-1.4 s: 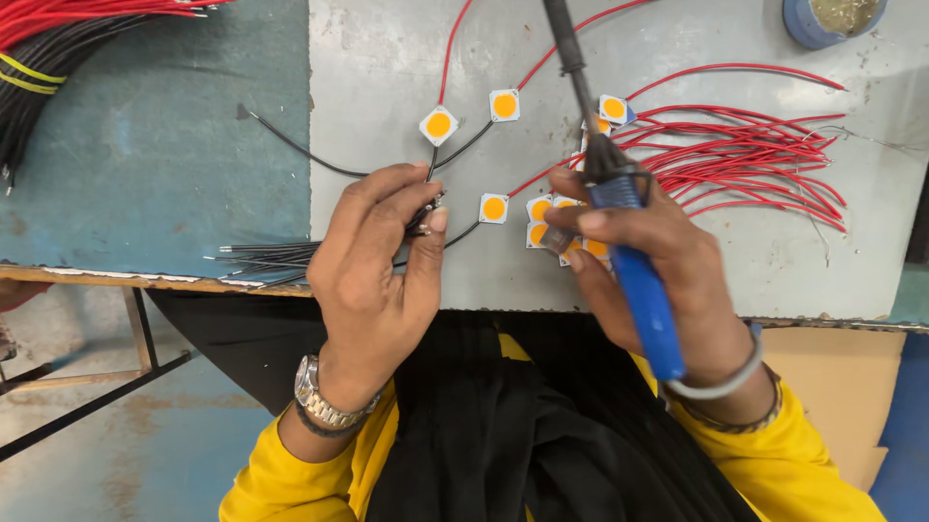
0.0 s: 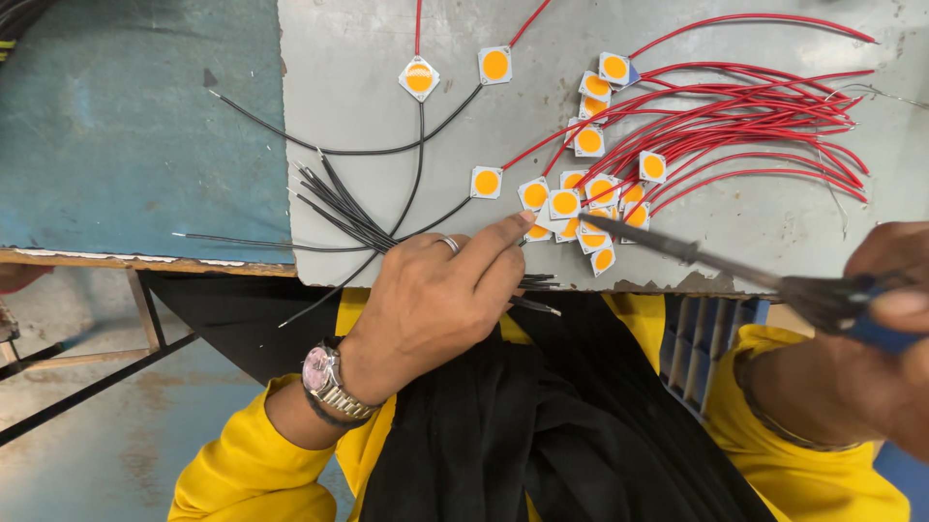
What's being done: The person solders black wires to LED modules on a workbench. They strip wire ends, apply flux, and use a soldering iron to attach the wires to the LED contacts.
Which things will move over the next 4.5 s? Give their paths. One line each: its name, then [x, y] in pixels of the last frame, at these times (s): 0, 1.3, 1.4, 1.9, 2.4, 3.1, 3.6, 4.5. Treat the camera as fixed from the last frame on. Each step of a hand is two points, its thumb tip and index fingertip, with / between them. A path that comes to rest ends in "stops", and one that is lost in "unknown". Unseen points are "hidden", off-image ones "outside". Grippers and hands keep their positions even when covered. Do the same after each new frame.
blue-handled soldering iron: [849, 307] [729, 306] [738, 302] [856, 280] [624, 141] [601, 233] [674, 238] [713, 326]
small bunch of black wires: [406, 254] [408, 257] [408, 259] [313, 231] [305, 219] [397, 256] [403, 253] [406, 254]
square yellow LED module with lead: [534, 196] [537, 195] [537, 195] [448, 148] [500, 145] stops
left hand: [500, 266]/[494, 264] [507, 271]/[498, 271] [507, 272]/[498, 272] [434, 206]/[422, 187] [402, 198]/[410, 171] [490, 300]/[489, 281] [488, 290]/[481, 287] [487, 294]/[488, 288]
right hand: [845, 308]/[852, 284] [757, 321]/[755, 294] [775, 322]/[771, 289] [899, 295]/[905, 256] [579, 218]/[602, 177] [585, 269]/[590, 267] [650, 271]/[677, 234] [703, 319]/[710, 303]

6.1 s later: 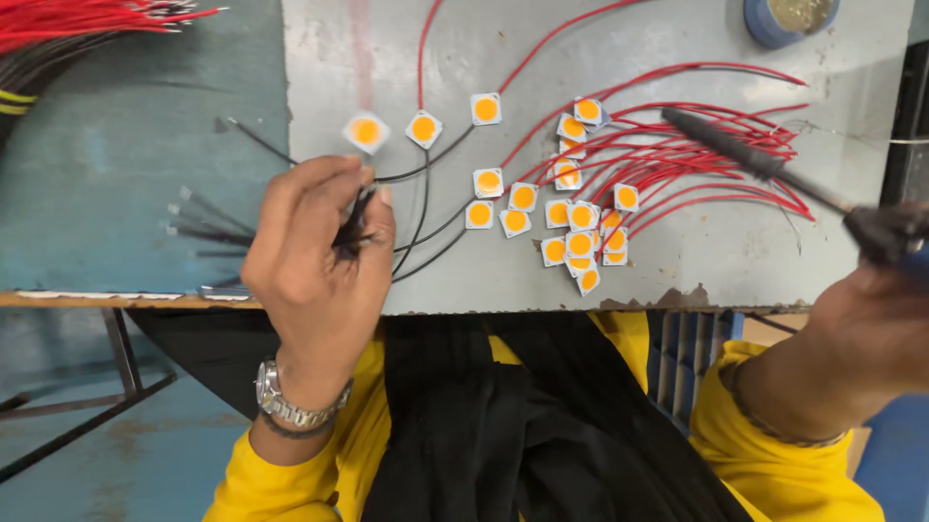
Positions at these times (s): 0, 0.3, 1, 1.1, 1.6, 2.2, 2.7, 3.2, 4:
blue-handled soldering iron: [897, 244] outside hidden hidden hidden [865, 175] [824, 203] [774, 247] [687, 262]
small bunch of black wires: [283, 239] [285, 242] [287, 239] [286, 239] [285, 234] [362, 269] [393, 291] [395, 291] [404, 296]
square yellow LED module with lead: [366, 132] [364, 107] [371, 112] [372, 113] [344, 59] stops
left hand: [374, 198]/[357, 180] [381, 194]/[364, 175] [384, 189]/[364, 200] [384, 194]/[365, 202] [373, 203]/[368, 192] [471, 277]/[468, 254] [494, 270]/[481, 281] [504, 278]/[492, 274] [515, 283]/[496, 279]
right hand: outside/[900, 266] outside outside/[880, 108] outside/[874, 106] outside/[920, 86] [913, 220]/[849, 241] [857, 242]/[811, 250] [830, 261]/[798, 254] [678, 264]/[688, 239]

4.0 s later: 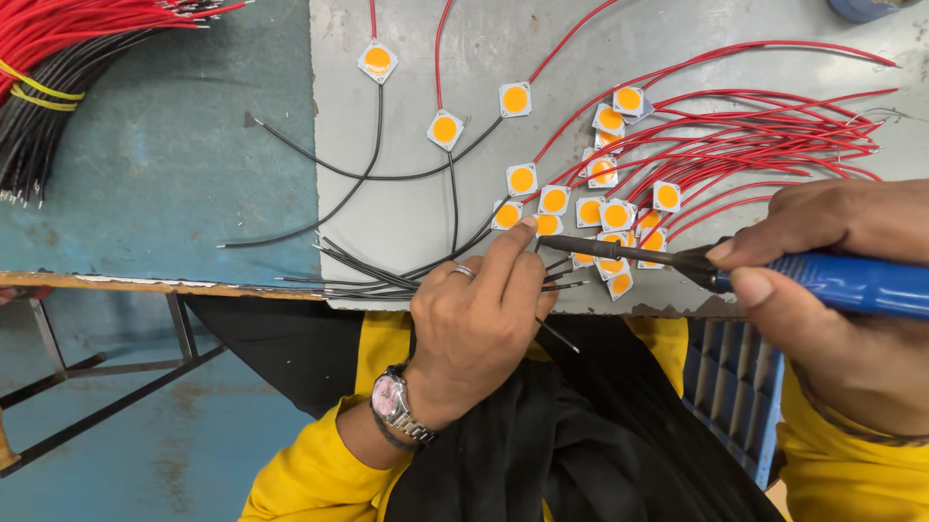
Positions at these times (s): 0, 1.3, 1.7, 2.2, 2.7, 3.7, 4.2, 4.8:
blue-handled soldering iron: [733, 270] [748, 295] [687, 284] [691, 284] [773, 262] [682, 184] [793, 202] [814, 243]
small bunch of black wires: [428, 290] [369, 238] [366, 221] [369, 221] [370, 222] [344, 206] [381, 248] [378, 239]
square yellow LED module with lead: [547, 226] [513, 238] [513, 236] [514, 237] [514, 237] [502, 174] [503, 190] [503, 190]
square yellow LED module with lead: [553, 200] [553, 200] [553, 200] [553, 200] [553, 200] [553, 200] [553, 200] [535, 231]
left hand: [543, 280]/[522, 276] [480, 285]/[467, 268] [483, 274]/[479, 247] [483, 275]/[485, 244] [487, 276]/[483, 249] [447, 228]/[465, 194] [490, 270]/[496, 249] [500, 269]/[491, 253]
right hand: [722, 272]/[735, 244] [770, 301]/[776, 275] [697, 286]/[705, 262] [694, 293]/[704, 257] [815, 270]/[802, 245] [627, 244]/[661, 230] [706, 249]/[774, 258] [791, 296]/[847, 255]

